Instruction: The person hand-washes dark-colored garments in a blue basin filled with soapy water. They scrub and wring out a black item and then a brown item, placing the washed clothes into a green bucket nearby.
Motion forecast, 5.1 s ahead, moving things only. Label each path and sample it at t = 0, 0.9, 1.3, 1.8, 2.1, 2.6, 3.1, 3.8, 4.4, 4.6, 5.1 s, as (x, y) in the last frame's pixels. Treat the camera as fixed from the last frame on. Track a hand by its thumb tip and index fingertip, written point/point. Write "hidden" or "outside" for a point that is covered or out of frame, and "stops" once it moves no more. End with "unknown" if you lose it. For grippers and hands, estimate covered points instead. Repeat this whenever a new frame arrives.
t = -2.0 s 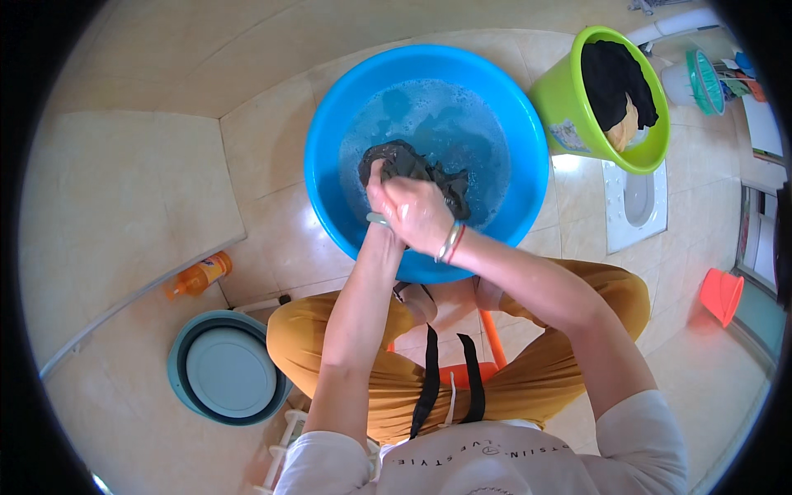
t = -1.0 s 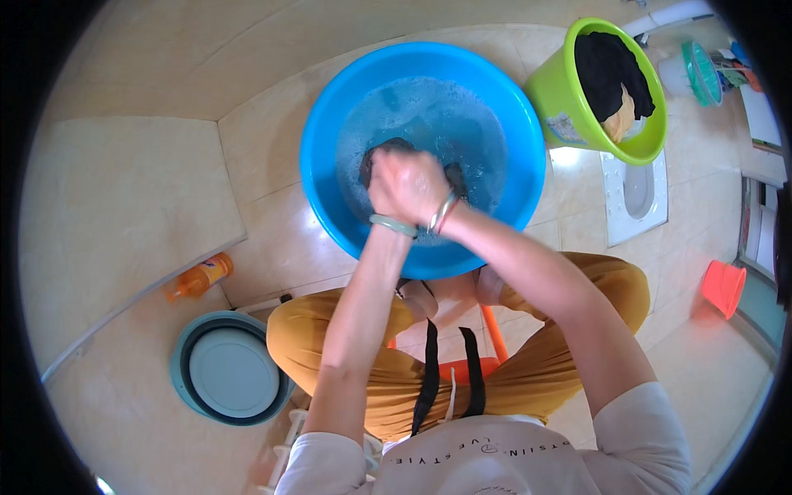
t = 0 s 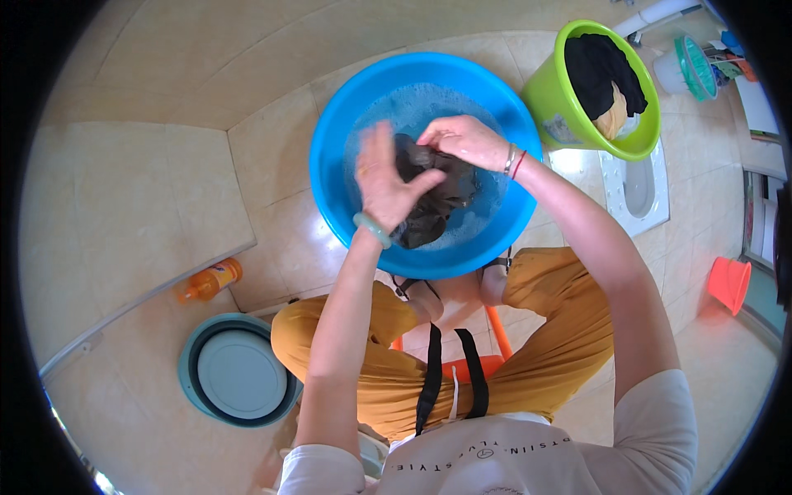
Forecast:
dark brown wet garment: (433, 192) (418, 201) (402, 174) (416, 174) (423, 189) (412, 181) (394, 179) (419, 182) (428, 201) (421, 179) (419, 178)
left hand: (425, 169)/(375, 135) (369, 150)/(395, 147) (373, 168)/(391, 166) (387, 163)/(403, 157) (382, 147)/(423, 153) (401, 140)/(416, 142) (355, 125)/(381, 133) (384, 155)/(398, 149) (402, 160)/(417, 152) (370, 167)/(386, 156) (366, 165)/(381, 152)
right hand: (439, 141)/(424, 141) (371, 170)/(383, 167) (357, 192)/(370, 196) (362, 187)/(372, 188) (413, 135)/(424, 137) (413, 115)/(410, 114) (404, 148)/(404, 141) (379, 162)/(386, 162) (407, 131)/(417, 143) (360, 193)/(367, 191) (354, 195)/(363, 196)

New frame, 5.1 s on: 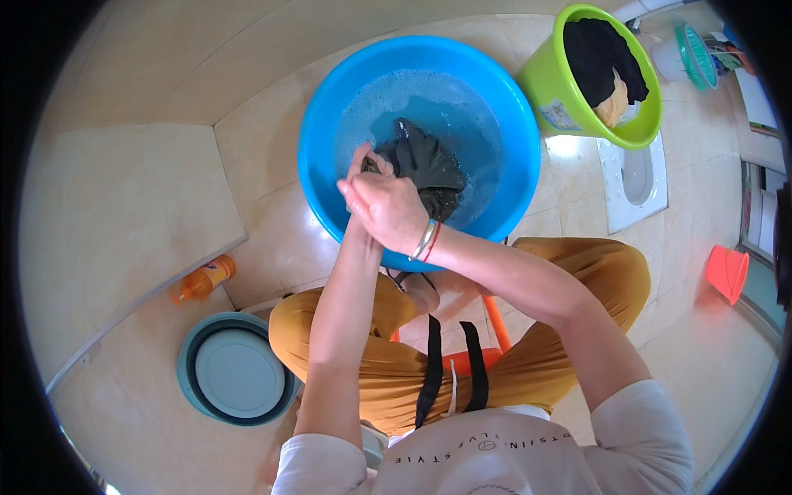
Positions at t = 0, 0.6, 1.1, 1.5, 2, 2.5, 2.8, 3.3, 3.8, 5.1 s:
dark brown wet garment: (424, 167) (415, 177) (416, 176) (414, 157) (431, 155) (440, 163) (428, 175) (439, 180) (424, 161) (420, 166)
left hand: (369, 152)/(385, 139) (388, 168)/(380, 157) (425, 156)/(411, 146) (369, 121)/(387, 127) (388, 123)/(418, 127) (409, 148)/(416, 143) (412, 147)/(421, 147) (443, 146)/(441, 142) (415, 164)/(414, 133) (411, 148)/(423, 144)
right hand: (357, 183)/(366, 185) (450, 159)/(459, 159) (418, 131)/(411, 115) (445, 154)/(445, 145) (382, 190)/(389, 173) (381, 173)/(395, 173) (429, 125)/(435, 136) (455, 125)/(460, 131) (441, 113)/(426, 117) (421, 124)/(428, 130)

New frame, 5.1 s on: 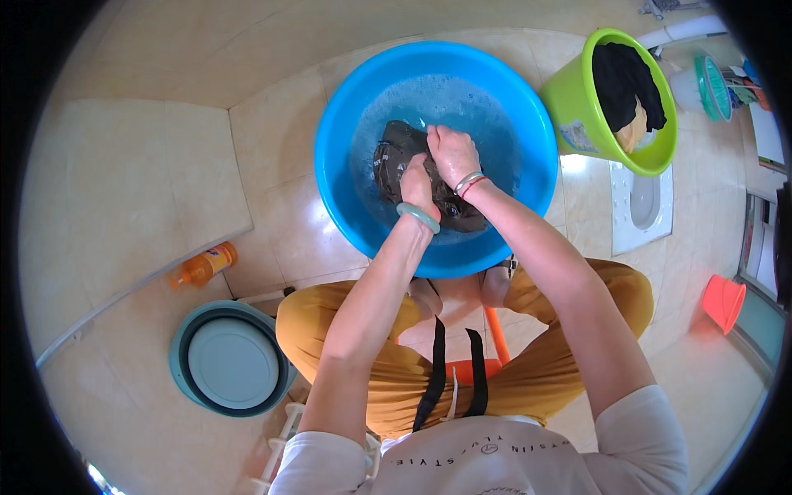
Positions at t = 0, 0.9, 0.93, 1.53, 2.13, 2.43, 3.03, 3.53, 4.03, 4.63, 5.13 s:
dark brown wet garment: (427, 173) (429, 171) (430, 171) (423, 172) (430, 163) (429, 174) (431, 181) (453, 183) (416, 160) (403, 151) (432, 176)
left hand: (419, 155)/(431, 152) (428, 158)/(440, 154) (428, 158)/(440, 155) (426, 155)/(441, 151) (401, 158)/(417, 158) (433, 157)/(446, 156) (419, 159)/(435, 150) (421, 150)/(438, 147) (354, 118)/(377, 110) (401, 175)/(412, 164) (403, 181)/(412, 169)
right hand: (430, 131)/(437, 137) (436, 127)/(439, 139) (435, 128)/(439, 140) (434, 136)/(438, 143) (399, 172)/(407, 176) (443, 132)/(444, 144) (415, 135)/(421, 146) (442, 133)/(447, 136) (438, 153)/(439, 146) (385, 225)/(380, 213) (490, 119)/(488, 124)

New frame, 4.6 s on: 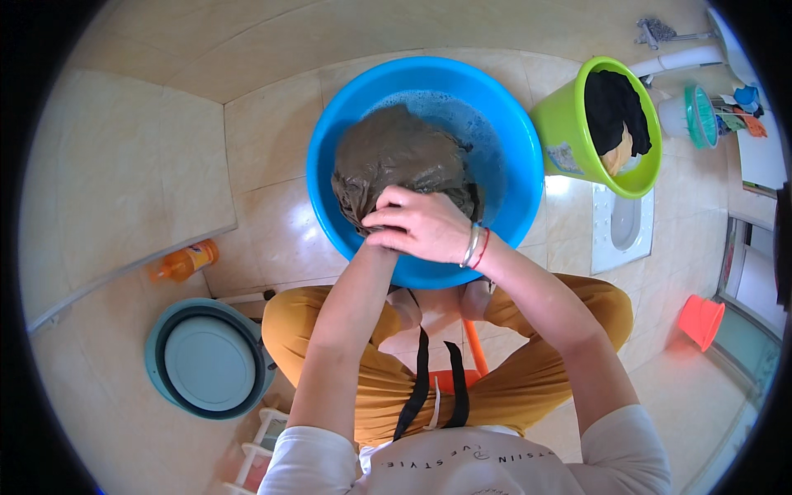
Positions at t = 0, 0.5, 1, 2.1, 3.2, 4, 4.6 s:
dark brown wet garment: (402, 161) (426, 188) (448, 177) (423, 180) (402, 188) (415, 169) (426, 184)
left hand: (396, 185)/(407, 175) (397, 190)/(407, 180) (380, 174)/(375, 169) (358, 167)/(358, 174) (352, 145)/(356, 144) (427, 167)/(431, 174) (416, 172)/(433, 166)
right hand: (382, 229)/(378, 218) (488, 138)/(485, 142) (527, 124)/(521, 122) (491, 148)/(488, 151) (462, 169)/(470, 171) (422, 149)/(432, 162) (426, 137)/(430, 152)

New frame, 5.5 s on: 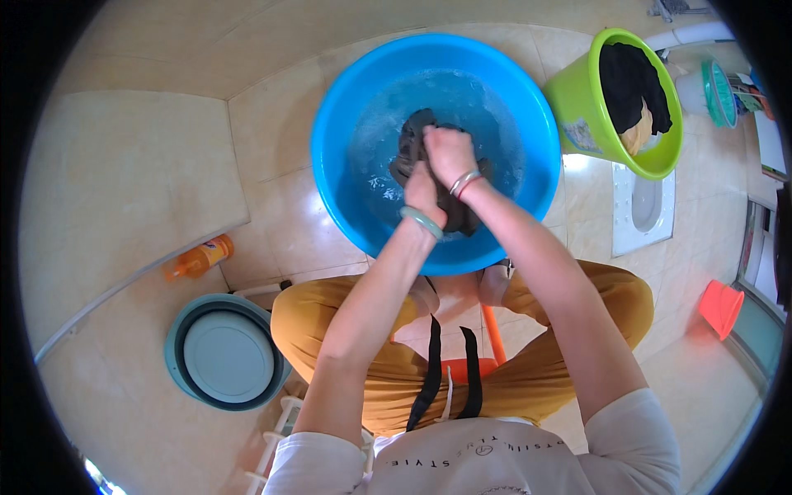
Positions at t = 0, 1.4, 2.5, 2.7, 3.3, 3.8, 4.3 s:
dark brown wet garment: (436, 173) (404, 153) (435, 135) (427, 126) (422, 144) (435, 147) (448, 169)
left hand: (419, 157)/(440, 150) (398, 157)/(417, 147) (401, 137)/(424, 131) (402, 144)/(422, 142) (419, 152)/(433, 153) (435, 144)/(442, 155) (429, 146)/(434, 112)
right hand: (424, 127)/(430, 144) (396, 157)/(409, 166) (394, 183)/(405, 164) (411, 146)/(418, 155) (443, 125)/(446, 143) (459, 126)/(454, 141) (477, 122)/(481, 110)

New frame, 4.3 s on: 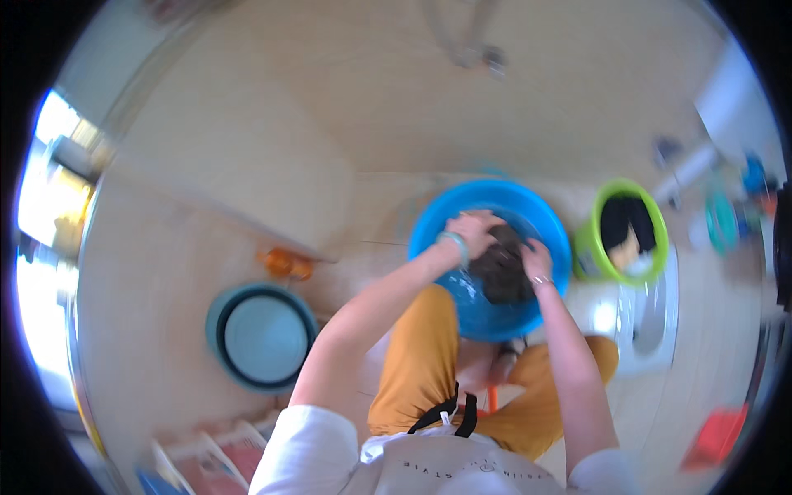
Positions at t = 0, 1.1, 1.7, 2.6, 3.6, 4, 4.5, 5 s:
dark brown wet garment: (501, 262) (448, 280) (448, 280) (448, 280) (495, 263) (492, 266) stops
teal collapsible basin: (264, 338) (287, 328) (288, 306) (274, 303) (283, 301) stops
left hand: (495, 241)/(502, 224) (244, 371)/(253, 370) (239, 339)/(247, 336) (226, 311)/(223, 307) (478, 252)/(483, 265) (476, 248)/(485, 258) (478, 244)/(491, 253) (498, 263)/(504, 268)
right hand: (526, 244)/(531, 239) (401, 225)/(405, 224) (399, 245)/(401, 245) (469, 217)/(469, 217) (511, 273)/(514, 271) (510, 255)/(509, 263) (514, 259)/(520, 262) (505, 253)/(506, 267)

